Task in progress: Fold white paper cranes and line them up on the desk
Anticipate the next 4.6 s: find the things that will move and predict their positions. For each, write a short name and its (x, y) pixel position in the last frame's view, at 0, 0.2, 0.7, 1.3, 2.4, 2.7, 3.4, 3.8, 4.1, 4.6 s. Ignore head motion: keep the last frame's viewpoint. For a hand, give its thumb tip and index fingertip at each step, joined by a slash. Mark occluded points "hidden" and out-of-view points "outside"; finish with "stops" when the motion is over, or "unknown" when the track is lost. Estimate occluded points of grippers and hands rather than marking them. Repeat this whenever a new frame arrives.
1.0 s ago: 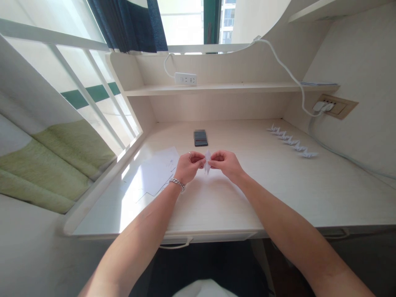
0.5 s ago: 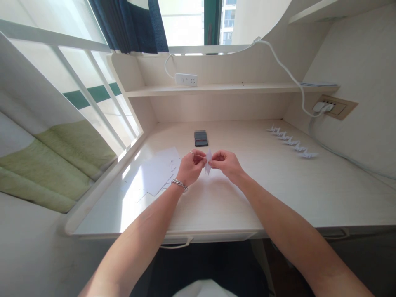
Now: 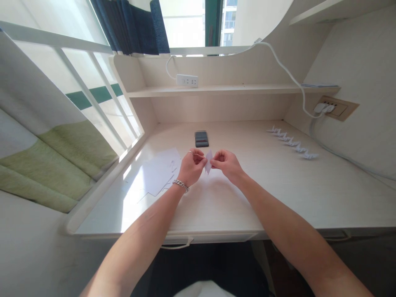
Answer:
right hand: (207, 160)/(216, 159) (208, 159)/(215, 158) (210, 158)/(207, 158) (208, 160)/(207, 159) (209, 162)/(211, 160) (209, 162)/(211, 160) (209, 163)/(211, 160) (209, 164)/(209, 160) (209, 162)/(209, 157) (209, 160)/(210, 163)

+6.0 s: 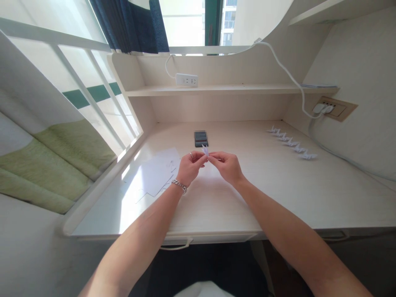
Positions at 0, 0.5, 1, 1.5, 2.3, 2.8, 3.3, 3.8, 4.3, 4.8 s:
right hand: (209, 157)/(207, 157) (207, 158)/(208, 157) (208, 157)/(210, 158) (209, 157)/(211, 159) (208, 159)/(210, 158) (208, 159)/(210, 155) (206, 159)/(208, 162) (205, 162)/(208, 166) stops

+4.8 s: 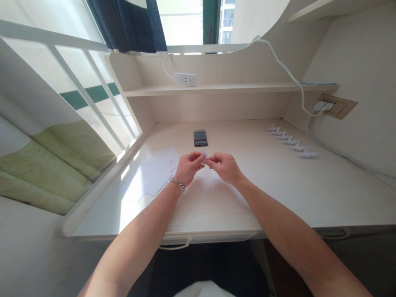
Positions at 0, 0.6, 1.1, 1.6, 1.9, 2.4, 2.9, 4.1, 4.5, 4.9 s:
left hand: (206, 156)/(205, 157) (207, 159)/(209, 160) (209, 165)/(208, 167) (211, 166)/(208, 167) (209, 161)/(207, 163) (208, 158)/(206, 160) (207, 156)/(206, 158) (209, 158)/(206, 162) (209, 158)/(210, 158) (209, 160)/(204, 159)
right hand: (204, 161)/(208, 166) (208, 158)/(210, 157) (209, 164)/(209, 162) (212, 163)/(208, 165) (211, 161)/(206, 163) (211, 158)/(207, 161) (208, 158)/(207, 158) (211, 158)/(210, 163) (209, 158)/(209, 161) (210, 155)/(210, 158)

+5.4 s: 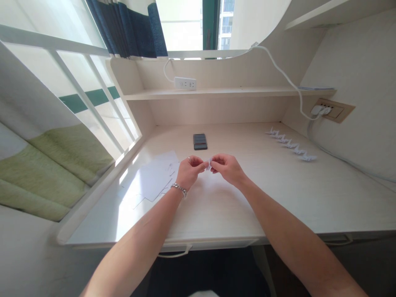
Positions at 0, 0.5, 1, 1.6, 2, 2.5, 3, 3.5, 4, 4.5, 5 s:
white paper crane: (209, 165) (210, 164) (210, 162) (210, 171) (210, 171) (210, 162) (210, 158) (210, 159) (207, 156) (211, 159) (215, 156)
left hand: (210, 163)/(203, 165) (209, 158)/(206, 165) (206, 162)/(204, 165) (208, 170)/(206, 175) (210, 168)/(207, 175) (209, 162)/(207, 167) (206, 159)/(206, 167) (205, 159)/(203, 164) (205, 158)/(202, 164) (209, 160)/(206, 166) (201, 155)/(199, 161)
right hand: (210, 163)/(210, 165) (212, 162)/(211, 164) (215, 158)/(215, 160) (209, 169)/(212, 175) (209, 168)/(212, 174) (213, 160)/(212, 165) (215, 157)/(215, 164) (216, 155)/(217, 162) (222, 148)/(225, 162) (214, 154)/(217, 162) (218, 153)/(221, 157)

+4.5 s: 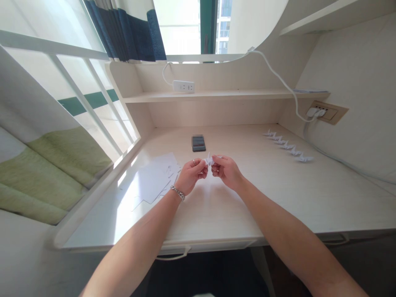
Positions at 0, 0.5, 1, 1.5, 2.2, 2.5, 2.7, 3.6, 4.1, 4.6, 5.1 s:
white paper crane: (209, 161) (213, 157) (210, 159) (209, 158) (208, 157) (210, 157) (213, 155) (289, 163) (309, 161) stops
left hand: (207, 161)/(205, 167) (199, 157)/(197, 163) (199, 156)/(197, 162) (203, 159)/(198, 164) (205, 160)/(202, 165) (205, 162)/(204, 166) (203, 162)/(202, 166) (208, 171)/(206, 174) stops
right hand: (212, 156)/(216, 163) (216, 154)/(220, 159) (214, 154)/(218, 161) (217, 151)/(219, 160) (211, 160)/(212, 161) (213, 159)/(214, 162) (216, 157)/(217, 160) (291, 165)/(290, 167) (311, 164)/(310, 165) stops

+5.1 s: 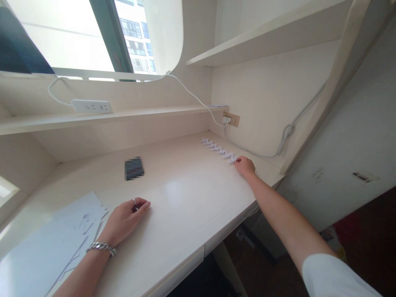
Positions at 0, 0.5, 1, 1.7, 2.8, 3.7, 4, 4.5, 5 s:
white square paper sheet: (45, 250) (45, 250) (45, 250) (32, 282) (24, 291) (138, 208) (142, 202) (138, 205) (136, 205)
left hand: (149, 204)/(149, 208) (149, 204)/(148, 209) (141, 212)/(147, 214) (40, 270)/(18, 282) (59, 274)/(36, 270) (135, 196)/(132, 199) (129, 193)/(128, 196) (139, 202)/(135, 200) (138, 205)/(134, 198)
right hand: (236, 162)/(236, 162) (233, 169)/(233, 169) (155, 198)/(156, 199) (150, 208)/(149, 211) (150, 209)/(149, 212) (155, 188)/(157, 193) (158, 185)/(160, 191) (165, 189)/(161, 185) (169, 201)/(160, 203)

